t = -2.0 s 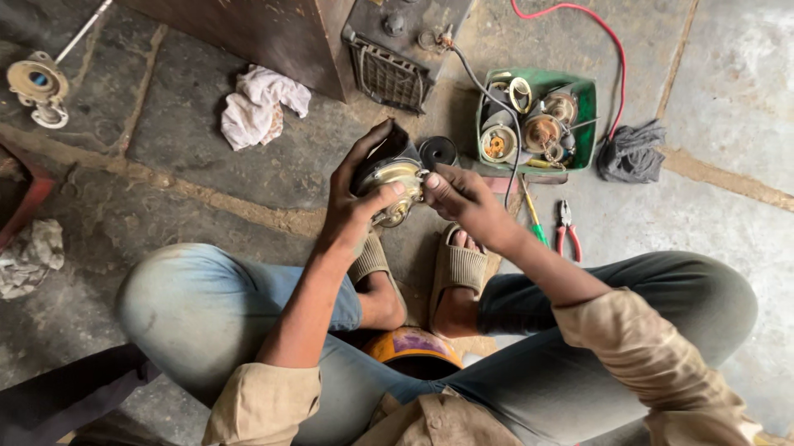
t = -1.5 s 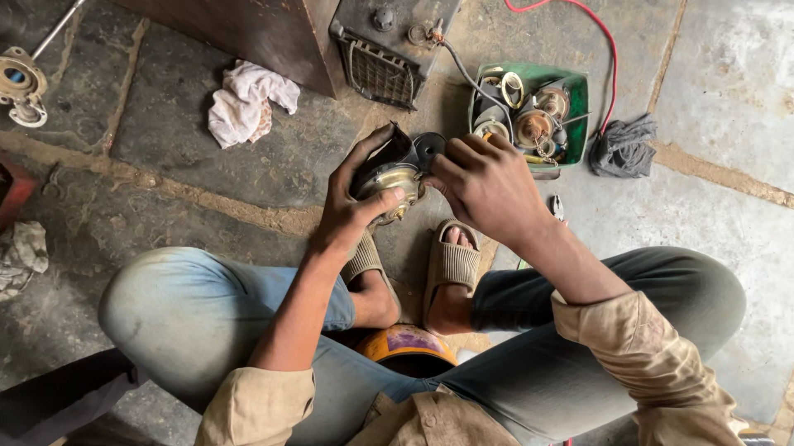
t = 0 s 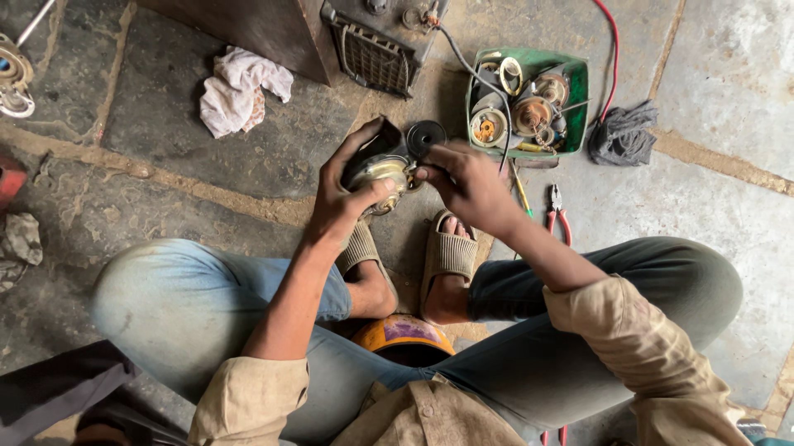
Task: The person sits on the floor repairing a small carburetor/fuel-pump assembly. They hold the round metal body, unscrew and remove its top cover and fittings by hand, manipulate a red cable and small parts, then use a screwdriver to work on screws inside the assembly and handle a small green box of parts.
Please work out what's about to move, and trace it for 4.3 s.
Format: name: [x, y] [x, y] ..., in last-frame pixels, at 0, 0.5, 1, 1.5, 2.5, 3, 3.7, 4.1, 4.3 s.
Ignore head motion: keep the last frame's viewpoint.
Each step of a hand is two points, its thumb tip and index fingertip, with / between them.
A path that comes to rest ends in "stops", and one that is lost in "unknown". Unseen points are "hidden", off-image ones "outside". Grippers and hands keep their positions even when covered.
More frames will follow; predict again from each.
left hand: [390, 187]/[382, 121] [389, 187]/[384, 121] [386, 179]/[375, 116] [391, 198]/[388, 134] [390, 197]/[387, 130] [390, 187]/[385, 123] [382, 185]/[372, 126] [369, 157]/[371, 137] [372, 161]/[372, 138]

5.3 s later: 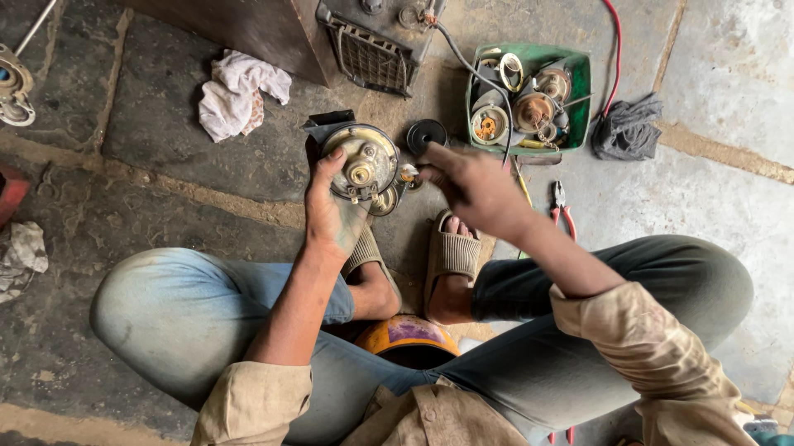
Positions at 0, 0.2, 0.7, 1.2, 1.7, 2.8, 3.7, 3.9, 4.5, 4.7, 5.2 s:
round metal horn with black housing: [361, 161] [370, 163] [373, 164] [373, 159] [365, 161] [371, 164] [378, 173] stops
small silver wrench: [413, 172] [418, 168] [417, 168] [419, 155] [418, 211] [423, 152] [427, 165] [423, 169] [423, 168] [420, 197] [418, 170]
left hand: [335, 155]/[349, 143] [351, 158]/[360, 140] [365, 161]/[369, 139] [354, 159]/[373, 137] [351, 161]/[362, 138] [372, 169]/[376, 134] [379, 177]/[384, 146] [379, 179]/[385, 147] [378, 180]/[384, 147] [367, 168]/[377, 141] [374, 175]/[381, 149]
right hand: [426, 175]/[430, 168] [432, 174]/[432, 155] [432, 176]/[433, 162] [439, 160]/[442, 153] [407, 201]/[395, 199] [438, 160]/[442, 151] [450, 175]/[441, 160] [443, 185]/[432, 159] [444, 180]/[437, 160] [410, 184]/[412, 182] [443, 181]/[432, 162]

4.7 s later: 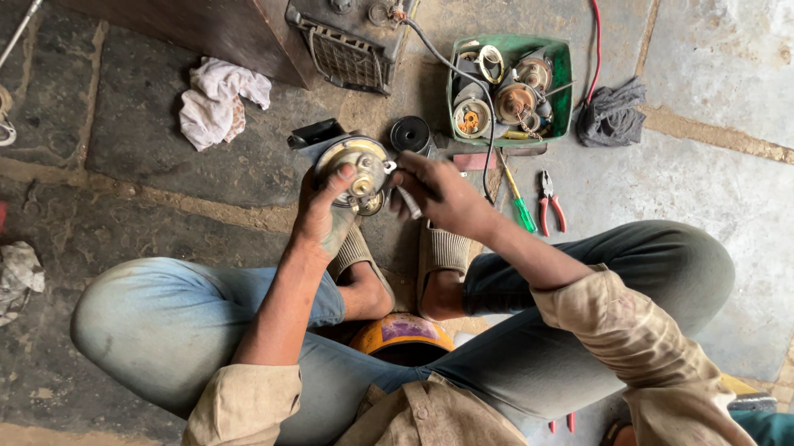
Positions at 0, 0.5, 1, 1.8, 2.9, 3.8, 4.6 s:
small silver wrench: [404, 195] [400, 167] [404, 196] [393, 170] [387, 163] [392, 163] [391, 176]
left hand: [348, 168]/[359, 141] [356, 175]/[363, 148] [338, 170]/[352, 135] [347, 173]/[354, 136] [337, 163]/[346, 140] [333, 168]/[343, 137] [351, 181]/[358, 143]
right hand: [394, 182]/[395, 179] [426, 177]/[413, 159] [393, 188]/[388, 187] [404, 175]/[408, 167] [385, 168]/[383, 178] [393, 167]/[408, 168] [400, 179]/[408, 173]

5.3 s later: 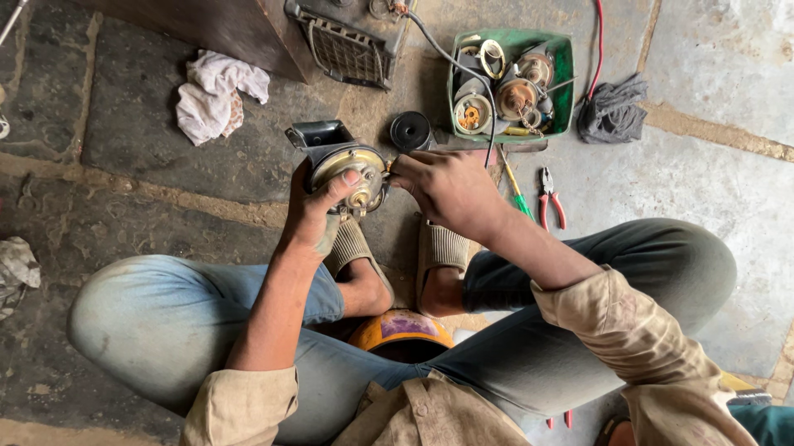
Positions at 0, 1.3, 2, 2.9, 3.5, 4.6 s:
round metal horn with black housing: [347, 173] [357, 173] [341, 169] [328, 171] [342, 171] [351, 157]
small silver wrench: [388, 175] [401, 177] [383, 168] [371, 167] [385, 170] [407, 131]
left hand: [350, 178]/[353, 152] [353, 169]/[355, 150] [331, 165]/[338, 150] [322, 166]/[324, 151] [343, 169]/[346, 150] [322, 168]/[351, 142]
right hand: [401, 185]/[407, 171] [413, 182]/[424, 170] [388, 170]/[399, 183] [376, 172]/[383, 197] [390, 178]/[416, 163] [377, 182]/[383, 143]

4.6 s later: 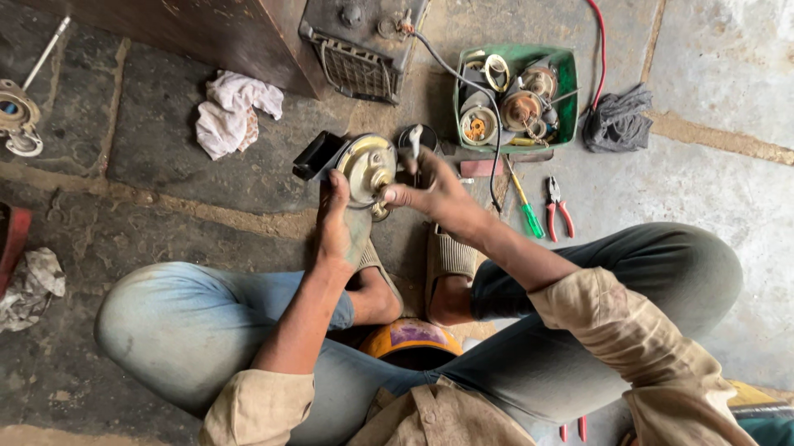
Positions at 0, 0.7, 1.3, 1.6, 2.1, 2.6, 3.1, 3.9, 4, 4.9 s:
round metal horn with black housing: [361, 168] [408, 195] [415, 215] [387, 180] [378, 181] [379, 190] [382, 196] [374, 197] [368, 191] [348, 177]
small silver wrench: [414, 142] [459, 117] [389, 161] [421, 149] [405, 161] [414, 160] [424, 158] [424, 174] [419, 167] [388, 181]
left hand: [333, 179]/[360, 154] [378, 196]/[398, 182] [431, 248]/[412, 170] [401, 211]/[393, 156] [402, 200]/[383, 154] [403, 209]/[388, 166] [405, 218]/[391, 171] [395, 217]/[384, 175] [387, 212]/[378, 169] [356, 177]/[339, 147]
right hand: [385, 192]/[392, 155] [434, 142]/[432, 153] [396, 172]/[415, 174] [448, 162]/[432, 140] [428, 162]/[412, 148] [420, 177]/[408, 160] [429, 174]/[419, 165] [401, 177]/[414, 171] [409, 169]/[426, 159] [391, 181]/[408, 193]

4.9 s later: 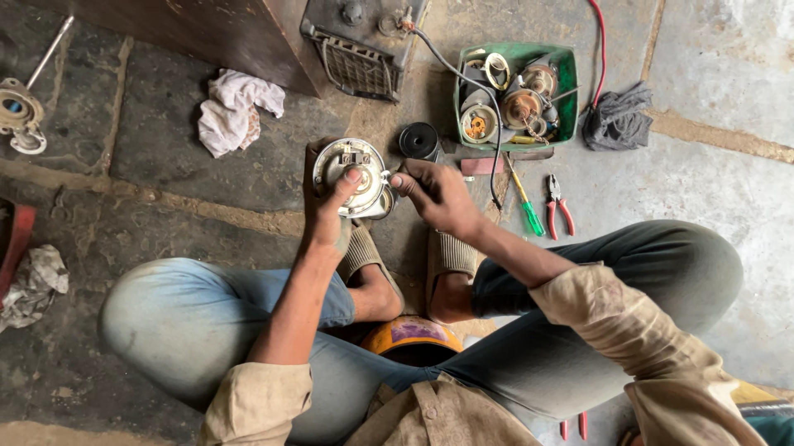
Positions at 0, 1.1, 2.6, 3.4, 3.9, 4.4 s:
round metal horn with black housing: [349, 175] [342, 170] [340, 167] [352, 173] [361, 184] [358, 170]
small silver wrench: [388, 178] [373, 199] [374, 191] [381, 195] [391, 208] [437, 213]
left hand: [357, 174]/[340, 144] [348, 169]/[342, 131] [393, 172]/[312, 133] [393, 164]/[335, 146] [392, 180]/[350, 162] [384, 186]/[346, 135]
right hand: [392, 179]/[408, 190] [379, 201]/[386, 221] [396, 216]/[381, 181] [388, 203]/[396, 208] [392, 209]/[399, 212] [455, 189]/[470, 201]

